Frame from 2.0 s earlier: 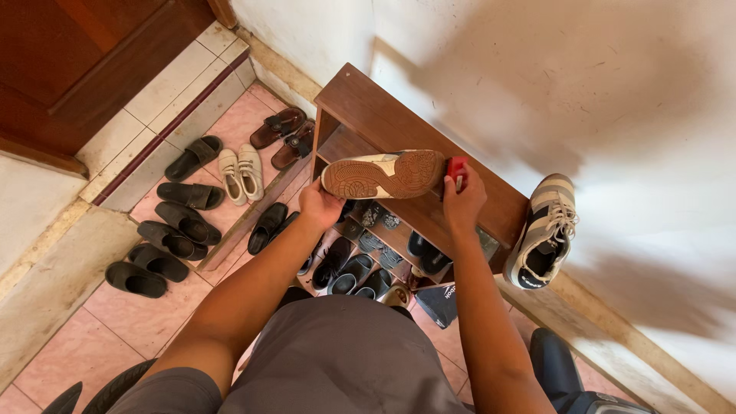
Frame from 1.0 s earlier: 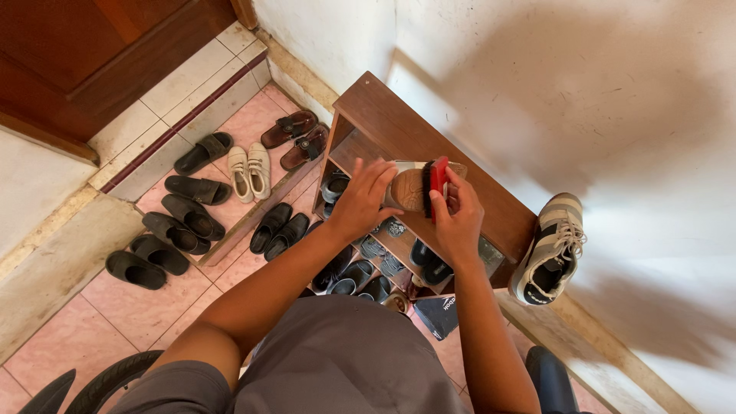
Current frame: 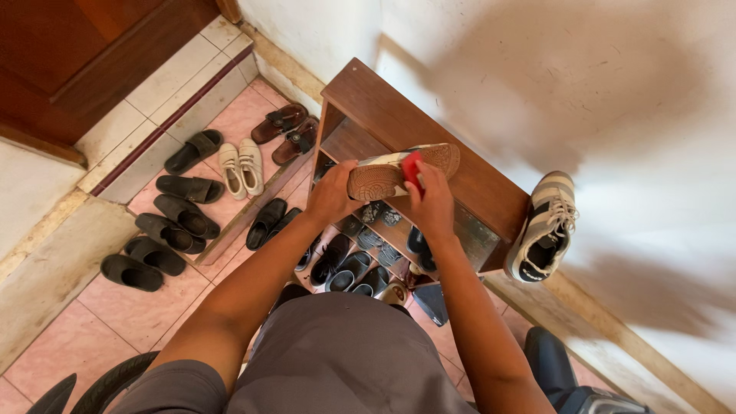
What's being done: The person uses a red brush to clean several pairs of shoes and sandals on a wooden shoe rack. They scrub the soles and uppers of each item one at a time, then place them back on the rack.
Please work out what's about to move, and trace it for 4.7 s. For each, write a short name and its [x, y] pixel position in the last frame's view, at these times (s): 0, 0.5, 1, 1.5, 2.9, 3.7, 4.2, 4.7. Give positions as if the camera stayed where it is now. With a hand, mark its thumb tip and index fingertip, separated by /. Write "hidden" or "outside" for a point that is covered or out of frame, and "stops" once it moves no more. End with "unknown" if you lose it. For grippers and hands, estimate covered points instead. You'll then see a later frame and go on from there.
red shoe brush: [413, 171] [427, 168] [401, 167] [437, 169] [501, 187] [546, 237] [442, 209] [447, 195]
white and black striped sneaker: [403, 173] [401, 171] [404, 171] [403, 170] [461, 162] [506, 178] [488, 159] [493, 177]
left hand: [366, 202]/[355, 162] [366, 203]/[356, 161] [368, 199]/[358, 157] [370, 199]/[360, 157] [442, 158]/[438, 138] [499, 233]/[510, 215] [429, 200]/[441, 205] [440, 195]/[450, 177]
right hand: [408, 183]/[419, 162] [423, 183]/[435, 165] [397, 180]/[406, 160] [431, 180]/[443, 162] [508, 186]/[520, 168] [552, 237]/[566, 217] [451, 210]/[467, 195] [492, 217]/[501, 210]

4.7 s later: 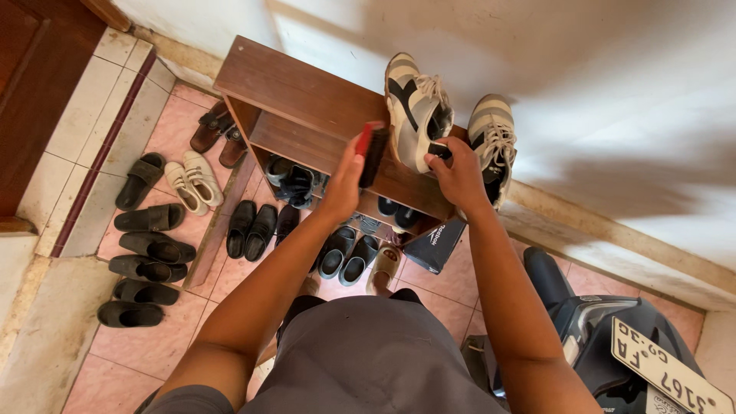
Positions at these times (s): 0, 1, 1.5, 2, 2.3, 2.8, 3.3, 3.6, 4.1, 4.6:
red shoe brush: [369, 152] [422, 151] [424, 138] [395, 112] [417, 161] [458, 195] [465, 208] [462, 210] [466, 205] [359, 245]
white and black striped sneaker: [416, 115] [442, 137] [436, 135] [424, 133] [441, 131] [441, 126] [457, 137] [454, 138] [466, 134] [471, 158]
white and black striped sneaker: [492, 149] [492, 149] [492, 149] [492, 149] [492, 149] [508, 157] [507, 154] [505, 152] [508, 151] [506, 169]
left hand: [360, 156]/[368, 131] [412, 169]/[427, 146] [420, 142]/[412, 136] [387, 126]/[392, 99] [430, 173]/[417, 156] [445, 194]/[458, 174] [452, 205]/[471, 186] [450, 209]/[470, 187] [454, 210]/[472, 183] [373, 259]/[359, 239]
right hand: [428, 158]/[436, 147] [447, 188]/[455, 178] [437, 194]/[441, 187] [417, 199]/[425, 186] [428, 196]/[434, 178] [476, 221]/[493, 210] [480, 219]/[492, 204] [475, 219]/[491, 206] [474, 214]/[495, 195] [435, 296]/[469, 270]

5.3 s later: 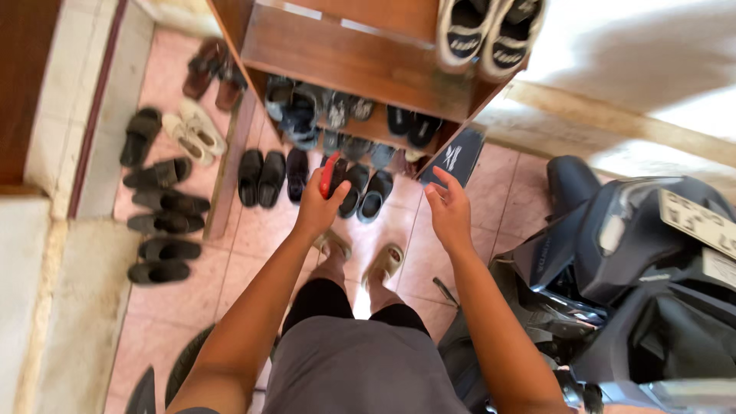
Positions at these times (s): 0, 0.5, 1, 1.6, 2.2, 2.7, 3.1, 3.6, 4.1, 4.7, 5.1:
red shoe brush: [331, 176] [334, 167] [313, 146] [318, 177] [359, 22] outside outside outside outside outside outside
black rubber clog sandal: [375, 197] [375, 197] [404, 123] [350, 179] [365, 58] [371, 3] outside outside outside outside outside
left hand: [347, 185]/[338, 178] [346, 172]/[338, 165] [324, 148]/[323, 145] [314, 184]/[314, 164] [336, 45]/[348, 7] outside outside outside outside outside outside
right hand: [429, 187]/[435, 168] [403, 181]/[390, 185] [412, 120]/[408, 127] [360, 175]/[356, 172] [395, 38]/[385, 34] outside outside outside outside outside outside

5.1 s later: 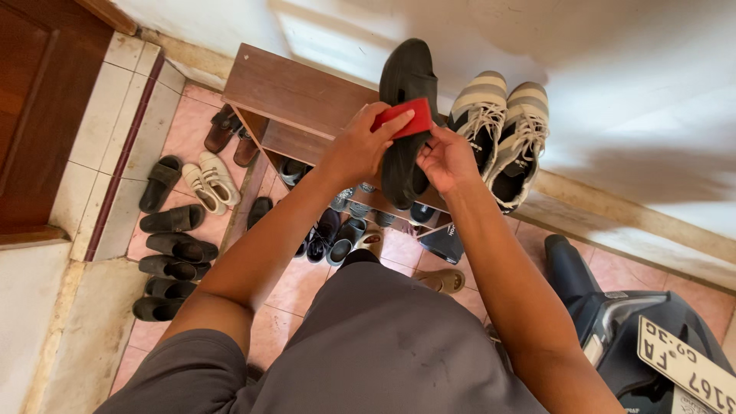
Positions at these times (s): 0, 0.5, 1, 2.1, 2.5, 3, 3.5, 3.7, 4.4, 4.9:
red shoe brush: [404, 118] [401, 147] [387, 127] [379, 112] [365, 105] [394, 107] [406, 117] [409, 108] [378, 113] [388, 129]
black rubber clog sandal: [407, 123] [418, 127] [413, 136] [409, 136] [399, 126] [396, 129] [391, 125] [390, 125] [405, 129] [399, 124]
left hand: [383, 134]/[400, 102] [386, 171]/[401, 143] [381, 160]/[389, 126] [378, 136]/[373, 100] [365, 131]/[368, 97] [385, 110]/[383, 96] [386, 125]/[401, 107] [387, 128]/[411, 107] [371, 139]/[375, 111] [379, 149]/[381, 117]
right hand: [435, 124]/[428, 122] [447, 129]/[439, 125] [443, 132]/[432, 128] [425, 141]/[427, 120] [420, 149]/[409, 128] [416, 155]/[403, 133] [413, 158]/[400, 136] [412, 159]/[399, 136] [429, 140]/[420, 117] [427, 133]/[416, 112]

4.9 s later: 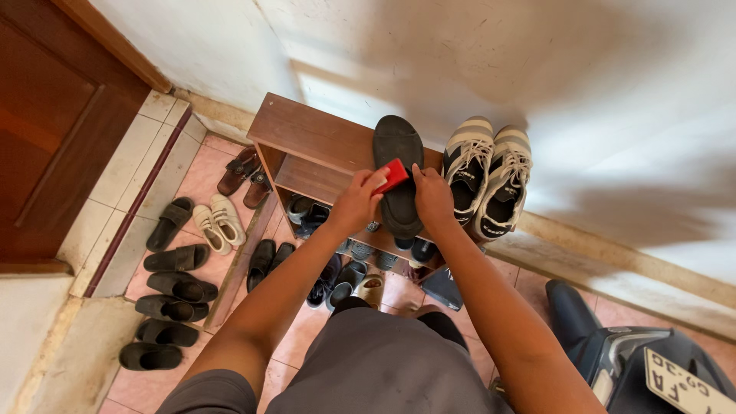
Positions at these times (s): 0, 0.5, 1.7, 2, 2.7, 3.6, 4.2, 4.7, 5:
red shoe brush: [389, 176] [377, 178] [380, 180] [387, 177] [405, 144] [385, 139] [399, 135] [402, 134] [394, 126]
black rubber clog sandal: [399, 175] [399, 172] [401, 187] [394, 186] [401, 182] [390, 177] [388, 186] stops
left hand: [380, 193]/[383, 166] [371, 199]/[370, 173] [365, 197]/[375, 172] [372, 186]/[385, 166] [390, 161]/[400, 142] [374, 154]/[385, 131] [389, 138]/[398, 131] [388, 136]/[400, 130] [380, 139]/[392, 126]
right hand: [423, 184]/[415, 165] [413, 167]/[418, 175] [427, 196]/[424, 181] [417, 200]/[415, 185] [384, 244]/[389, 226] [404, 185]/[403, 163] [408, 196]/[401, 173] stops

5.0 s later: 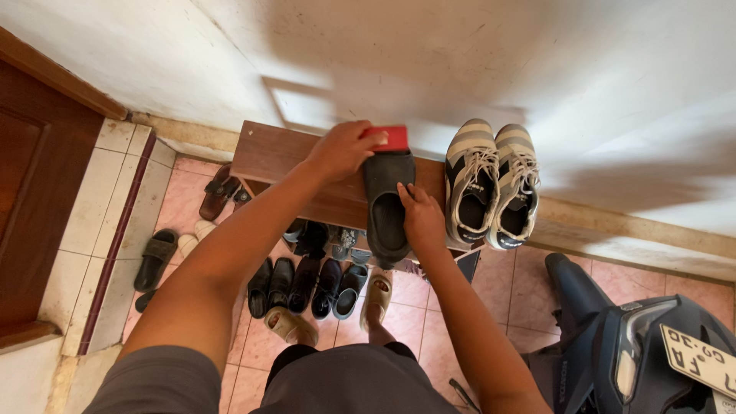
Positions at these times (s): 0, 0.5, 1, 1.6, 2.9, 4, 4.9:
red shoe brush: [385, 138] [390, 148] [362, 171] [361, 206] [368, 162] [364, 159] [382, 179]
black rubber clog sandal: [390, 200] [389, 201] [390, 199] [389, 207] [390, 217] [389, 216] [397, 213]
left hand: [373, 153]/[383, 138] [378, 165]/[389, 146] [364, 189]/[357, 161] [366, 225]/[356, 198] [357, 173]/[366, 158] [355, 182]/[362, 159] [372, 194]/[371, 182]
right hand: [413, 208]/[400, 184] [412, 209]/[399, 185] [411, 204]/[400, 187] [420, 205]/[413, 188] [398, 221]/[417, 198] [396, 219]/[418, 192] [405, 220]/[424, 192]

